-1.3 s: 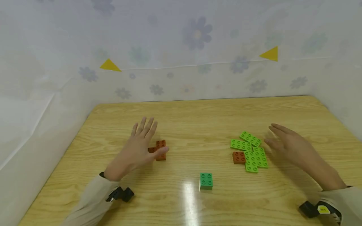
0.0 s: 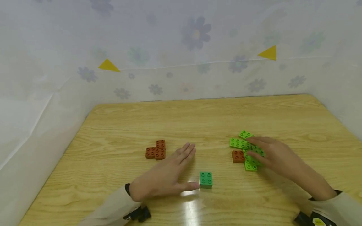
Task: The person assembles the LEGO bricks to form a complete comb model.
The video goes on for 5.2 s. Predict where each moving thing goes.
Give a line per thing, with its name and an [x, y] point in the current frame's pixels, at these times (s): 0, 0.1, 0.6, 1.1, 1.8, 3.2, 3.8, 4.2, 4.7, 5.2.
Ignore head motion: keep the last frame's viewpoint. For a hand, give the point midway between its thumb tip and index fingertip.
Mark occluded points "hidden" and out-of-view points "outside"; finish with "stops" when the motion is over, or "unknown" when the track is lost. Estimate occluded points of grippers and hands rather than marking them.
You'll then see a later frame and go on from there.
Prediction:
green square brick: [206, 180] [206, 180] [206, 180] [206, 179] [207, 174] [209, 167] [209, 168] stops
brown square brick: [238, 156] [238, 156] [238, 156] [238, 156] [237, 157] [217, 161] [213, 163] stops
left hand: [199, 166] [202, 168] [208, 173] [211, 173] [211, 171] [214, 164] [214, 163] unknown
right hand: [249, 148] [247, 150] [241, 156] [239, 158] [238, 157] [218, 161] [214, 164] stops

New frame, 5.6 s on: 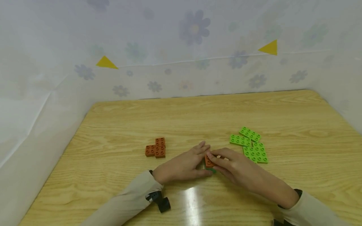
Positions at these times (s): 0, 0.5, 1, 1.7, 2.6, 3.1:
left hand: [214, 161] [208, 168] [207, 169] [212, 158] stops
right hand: [212, 161] [215, 165] [217, 164] [216, 168] [216, 165] [245, 135]

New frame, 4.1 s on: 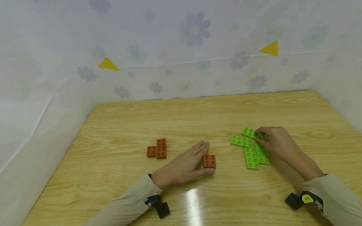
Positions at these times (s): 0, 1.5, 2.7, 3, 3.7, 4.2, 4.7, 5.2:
lime green flat plate: [253, 134] [231, 143] [219, 156] stops
right hand: [256, 139] [239, 148] [225, 158] stops

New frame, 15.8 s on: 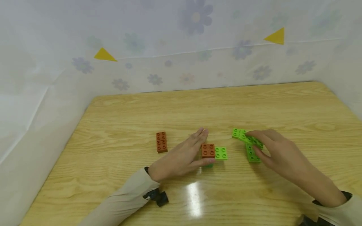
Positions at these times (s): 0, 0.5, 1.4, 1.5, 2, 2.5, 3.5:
brown square brick: [208, 151] [208, 151] [209, 151] [209, 151] [207, 156] [209, 158] [210, 158]
lime green flat plate: [251, 140] [245, 141] [232, 142] [229, 143] [218, 149] stops
right hand: [251, 141] [244, 143] [233, 144] [230, 146] [219, 151] [216, 152] [221, 151]

